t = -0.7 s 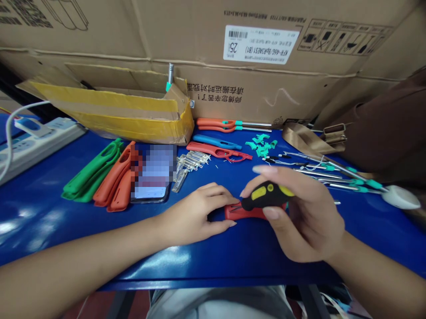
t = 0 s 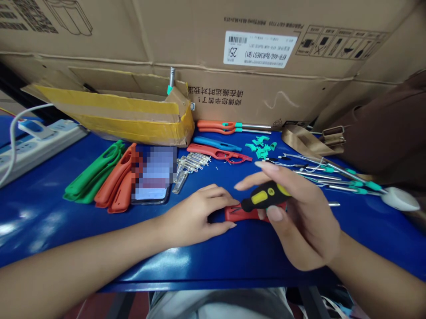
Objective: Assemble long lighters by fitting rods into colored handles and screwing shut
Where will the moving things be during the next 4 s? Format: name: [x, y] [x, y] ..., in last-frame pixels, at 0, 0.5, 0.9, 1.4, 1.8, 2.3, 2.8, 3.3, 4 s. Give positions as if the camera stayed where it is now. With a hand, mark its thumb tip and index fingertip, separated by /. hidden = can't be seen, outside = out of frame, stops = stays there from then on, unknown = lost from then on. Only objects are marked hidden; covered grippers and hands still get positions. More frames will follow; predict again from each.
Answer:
red long lighter: [253, 214] [251, 215] [249, 215] [238, 210] [233, 200] [238, 184] [236, 187] [233, 194] [241, 205]
black and yellow screwdriver: [265, 196] [262, 198] [261, 197] [256, 203] [257, 200] [255, 194] [251, 190] [248, 184] [240, 179]
left hand: [234, 225]/[243, 212] [234, 226]/[243, 210] [236, 227]/[242, 210] [235, 224]/[241, 209] [234, 224]/[239, 205] [232, 214]/[236, 198] [232, 215]/[235, 201] [231, 215]/[234, 203] [231, 214]/[234, 204]
right hand: [265, 214]/[258, 172] [260, 210]/[255, 172] [261, 212]/[256, 171] [256, 211]/[242, 185] [264, 207]/[245, 197] [254, 205]/[240, 199] [255, 192]/[243, 185] [253, 190]/[238, 165] [233, 190]/[225, 167]

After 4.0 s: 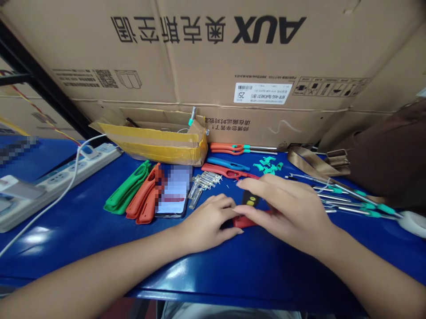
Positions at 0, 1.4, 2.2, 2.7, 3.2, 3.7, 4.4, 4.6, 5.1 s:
red long lighter: [252, 221] [259, 220] [259, 220] [259, 218] [257, 219] [256, 220] [252, 222] [244, 220] [239, 216]
black and yellow screwdriver: [251, 198] [264, 200] [262, 200] [262, 199] [262, 201] [259, 199] [253, 209] [254, 215] [256, 208]
left hand: [242, 230]/[245, 221] [230, 207]/[213, 168] [232, 207]/[215, 172] [244, 238]/[244, 213] [244, 232]/[243, 220] [245, 232]/[242, 220] [244, 230]/[243, 221] [244, 230]/[244, 220] [243, 231]/[241, 221]
right hand: [245, 207]/[238, 188] [255, 201]/[253, 184] [256, 201]/[252, 187] [259, 200]/[250, 181] [252, 204]/[248, 189] [253, 205]/[243, 181] [254, 213]/[240, 197] [244, 221]/[239, 204] [249, 215]/[245, 194]

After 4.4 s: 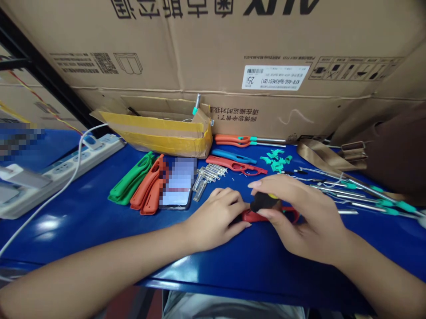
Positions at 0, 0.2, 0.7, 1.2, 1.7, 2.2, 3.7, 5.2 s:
red long lighter: [262, 216] [253, 213] [248, 209] [246, 207] [246, 207] [258, 212] [254, 210] [246, 206]
black and yellow screwdriver: [264, 202] [265, 209] [267, 201] [268, 201] [267, 203] [266, 198] [273, 201] [266, 202]
left hand: [250, 223]/[249, 214] [251, 223]/[251, 213] [249, 224]/[247, 214] [246, 231]/[240, 187] [239, 233]/[230, 183] [247, 228]/[247, 209] [246, 219]/[246, 213] [231, 226]/[233, 200]
right hand: [264, 207]/[251, 189] [253, 214]/[248, 196] [259, 208]/[256, 186] [253, 210]/[255, 187] [253, 210]/[250, 189] [262, 208]/[256, 174] [260, 207]/[256, 185] [257, 209]/[254, 189]

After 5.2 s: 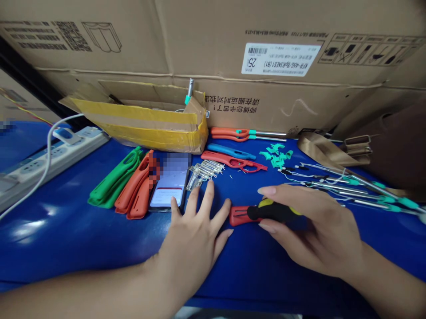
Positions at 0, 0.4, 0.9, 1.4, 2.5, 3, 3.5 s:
red long lighter: [248, 214] [248, 214] [249, 215] [255, 217] [264, 206] [260, 201] [257, 200]
black and yellow screwdriver: [273, 210] [273, 211] [273, 211] [274, 201] [295, 191] [304, 200] hidden
left hand: [229, 228]/[231, 200] [227, 228]/[232, 198] [231, 226]/[238, 200] [236, 223]/[237, 215] [233, 205]/[241, 197] [240, 206]/[244, 194] [240, 204]/[237, 189]
right hand: [261, 217]/[258, 194] [261, 219]/[255, 198] [265, 218]/[256, 193] [265, 214]/[260, 178] [289, 198]/[282, 196] [291, 201]/[295, 207] unknown

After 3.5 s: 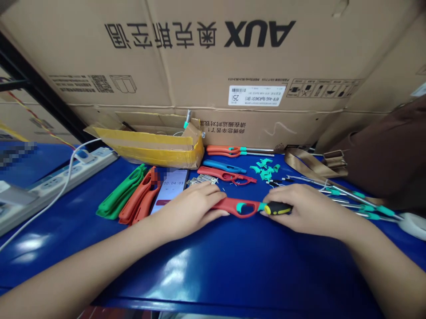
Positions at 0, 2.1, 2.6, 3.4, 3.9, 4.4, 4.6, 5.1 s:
red long lighter: [238, 207] hidden [232, 159] [237, 150] [230, 150] stops
orange long lighter: [229, 151] [229, 151] [229, 151] [233, 159] [235, 160] [237, 157] [239, 157] [229, 159]

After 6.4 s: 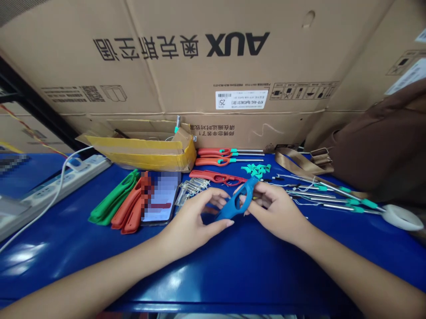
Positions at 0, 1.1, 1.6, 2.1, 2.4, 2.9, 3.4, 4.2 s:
blue handle half: [236, 200] [229, 215] [229, 212] [216, 196] [220, 204] stops
blue handle half: [238, 203] [229, 213] [230, 207] [235, 200] [237, 209] [230, 213] [218, 225] [218, 230]
left hand: [234, 223]/[229, 200] [238, 241]/[231, 220] [237, 233]/[231, 216] [222, 199]/[226, 199] [224, 208]/[225, 195] [215, 204]/[225, 196] [231, 231]/[220, 217] [222, 250]/[213, 234]
right hand: [237, 202]/[238, 202] [227, 213]/[237, 201] [231, 202]/[241, 197] [245, 182]/[248, 181] [244, 184]/[248, 163] [236, 194]/[244, 188] [244, 215]/[234, 213] [240, 204]/[237, 206]

